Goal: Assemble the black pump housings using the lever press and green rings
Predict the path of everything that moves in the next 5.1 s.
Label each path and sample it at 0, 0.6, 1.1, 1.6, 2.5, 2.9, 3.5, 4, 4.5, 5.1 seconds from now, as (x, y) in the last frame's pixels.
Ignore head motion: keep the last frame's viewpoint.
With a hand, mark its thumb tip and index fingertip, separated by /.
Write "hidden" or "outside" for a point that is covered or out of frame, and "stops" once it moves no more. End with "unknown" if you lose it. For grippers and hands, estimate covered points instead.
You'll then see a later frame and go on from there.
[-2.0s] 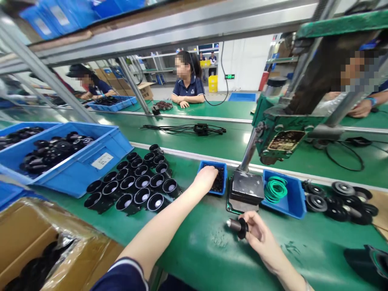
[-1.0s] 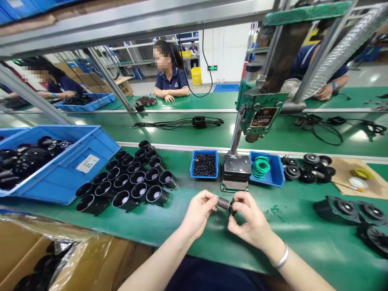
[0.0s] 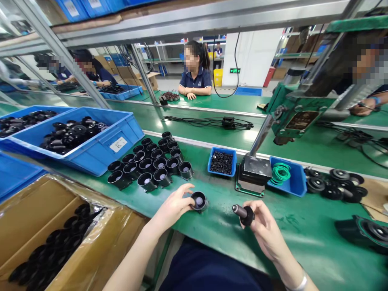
black rotor with disc cap: (244, 213) (250, 220) (252, 229) (260, 223) (249, 211) (245, 207) (247, 208) (251, 206) stops
black pump housing: (198, 201) (205, 199) (217, 208) (238, 217) (243, 211) (243, 209) (246, 210) (250, 207) stops
green O-ring: hidden hidden hidden hidden hidden hidden hidden (280, 177) (251, 208) hidden
left hand: (192, 204)/(193, 206) (215, 205)/(212, 184) (216, 199)/(217, 199) (237, 215)/(237, 207) unknown
right hand: (250, 219)/(251, 213) (256, 225)/(258, 220) (262, 234)/(260, 227) (252, 230)/(255, 220) (233, 202)/(224, 185) (286, 209)/(273, 206) (280, 173)/(282, 175) (283, 182)/(282, 183) (256, 222)/(259, 212) (251, 223)/(252, 200)

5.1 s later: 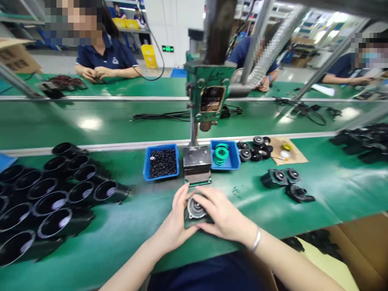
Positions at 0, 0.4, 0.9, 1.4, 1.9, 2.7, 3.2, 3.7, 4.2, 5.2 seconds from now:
black rotor with disc cap: (197, 207) (237, 189) (275, 172) stops
black pump housing: (197, 209) (249, 181) (269, 175) stops
black rotor with disc cap: hidden hidden (243, 147) (242, 153) (243, 157) (195, 212) (185, 207) (190, 205) (196, 194) (196, 196)
left hand: (196, 222)/(185, 190) (196, 213)/(189, 189) (194, 212)/(195, 193) (194, 215)/(198, 198) (195, 217)/(199, 201) (196, 220)/(197, 210) (186, 216)/(184, 210) (156, 164)/(159, 167) (175, 189)/(178, 184) (186, 196)/(185, 181)
right hand: (200, 224)/(196, 199) (252, 186)/(246, 171) (241, 156)/(242, 150) (243, 160)/(243, 155) (244, 162)/(244, 164) (206, 204)/(202, 201) (196, 213)/(192, 203) (198, 209)/(198, 201) (203, 198)/(205, 191) (205, 204)/(202, 200)

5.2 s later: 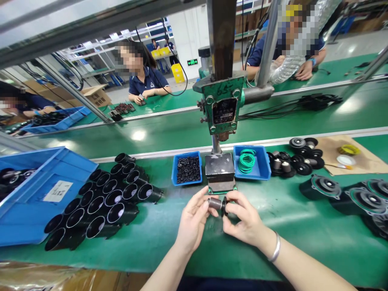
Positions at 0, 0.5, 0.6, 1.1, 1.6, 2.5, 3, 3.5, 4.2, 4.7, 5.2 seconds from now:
black rotor with disc cap: (218, 205) (215, 214) (215, 217) (222, 208) (222, 202) (224, 207) (216, 227) (228, 217) (219, 216) stops
black pump housing: (149, 193) (149, 193) (149, 193) (149, 196) (176, 207) (183, 209) (194, 223) (212, 216) (219, 218) stops
left hand: (208, 204)/(208, 189) (218, 206)/(215, 207) (215, 205)/(215, 209) (151, 200)/(145, 201) (183, 213)/(165, 195) (183, 210)/(177, 207) (192, 219)/(194, 212) (219, 228)/(214, 204) (230, 224)/(226, 203) (226, 223)/(218, 203) (210, 216)/(216, 206)
right hand: (229, 215)/(225, 211) (226, 221)/(221, 229) (227, 223)/(221, 230) (227, 214)/(229, 217) (226, 212)/(229, 207) (229, 215)/(233, 206) (218, 235)/(224, 223) (229, 225)/(223, 219) (206, 212)/(195, 196) (240, 211)/(230, 208) (227, 217)/(221, 208)

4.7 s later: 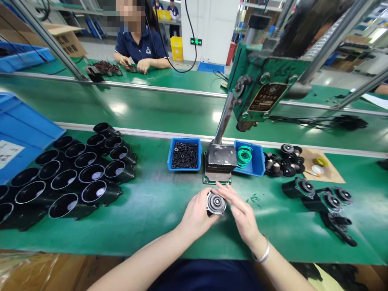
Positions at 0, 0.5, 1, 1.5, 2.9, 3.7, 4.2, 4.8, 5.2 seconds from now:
black rotor with disc cap: (216, 202) (217, 202) (217, 201) (219, 201) (228, 215) (224, 212) stops
black pump housing: (215, 205) (215, 204) (216, 204) (216, 204) (225, 218) (222, 213) (219, 209) (223, 212) (223, 212)
green O-ring: hidden hidden hidden hidden hidden hidden hidden (227, 201) (224, 210)
left hand: (219, 211)/(214, 192) (208, 203)/(215, 195) (210, 204)/(216, 194) (223, 217)/(212, 187) (222, 239)/(224, 198) (225, 226)/(222, 196) (221, 222)/(220, 191) (217, 213)/(220, 197) (213, 208)/(216, 209)
right hand: (242, 201)/(230, 198) (225, 206)/(220, 197) (226, 205)/(220, 195) unknown

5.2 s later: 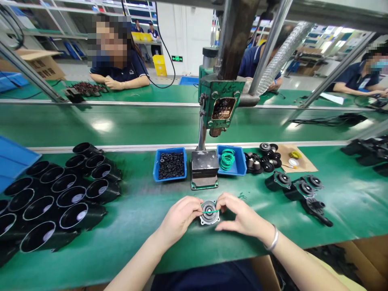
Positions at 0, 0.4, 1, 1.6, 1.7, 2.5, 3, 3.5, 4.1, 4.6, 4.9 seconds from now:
black rotor with disc cap: (209, 212) (212, 212) (253, 194) (286, 180) stops
black pump housing: (209, 214) (211, 214) (265, 186) (280, 184) stops
black rotor with disc cap: hidden hidden hidden (250, 161) (251, 162) (210, 218) (197, 206) (202, 205) (205, 201) (206, 197) (210, 197)
left hand: (200, 212)/(203, 213) (201, 235)/(207, 211) (199, 221)/(204, 198) (199, 226)/(207, 202) (201, 230)/(208, 204) (204, 222)/(206, 215) (193, 212)/(194, 208) (185, 186)/(186, 183) (163, 161)/(164, 162) (164, 162)/(167, 163) (192, 195)/(186, 199)
right hand: (216, 224)/(217, 212) (219, 224)/(217, 214) (259, 185)/(257, 175) (255, 164)/(253, 155) (253, 166)/(253, 157) (212, 194)/(202, 191) (209, 211)/(203, 202) (212, 208)/(210, 202) (212, 205)/(212, 198) (212, 204)/(214, 195) (216, 204)/(219, 196)

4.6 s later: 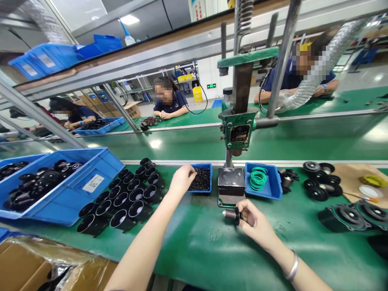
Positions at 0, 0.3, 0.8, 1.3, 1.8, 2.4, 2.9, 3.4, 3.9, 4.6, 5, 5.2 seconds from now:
black rotor with disc cap: (232, 215) (235, 215) (234, 216) (236, 214) (235, 213) (237, 217) (235, 213) (239, 232) (232, 242) (230, 224) (230, 225) (236, 227)
black pump housing: (139, 211) (139, 211) (139, 211) (139, 211) (139, 211) (134, 204) (180, 225) (200, 226) (216, 239) (228, 228) (229, 229) (235, 230)
small black washer: hidden (216, 208) (224, 213) hidden hidden hidden hidden hidden hidden hidden hidden hidden
left hand: (195, 175)/(197, 177) (216, 209)/(212, 212) (226, 210)/(221, 212) (228, 206)/(226, 209) (227, 213)/(224, 195) (161, 208)/(152, 204) (181, 235)/(178, 236) (198, 225)/(194, 218) (215, 235)/(214, 224) (238, 239)/(232, 212) (244, 233)/(239, 213) (238, 242)/(232, 216)
right hand: (238, 223)/(241, 214) (242, 224)/(245, 216) (245, 228)/(241, 221) (243, 226)/(241, 218) (243, 223)/(245, 215) (243, 225)/(247, 217) (239, 222)/(245, 215) (244, 237)/(247, 227) (227, 247)/(233, 238) (220, 217)/(217, 203) (216, 217)/(207, 203) (270, 222)/(259, 231)

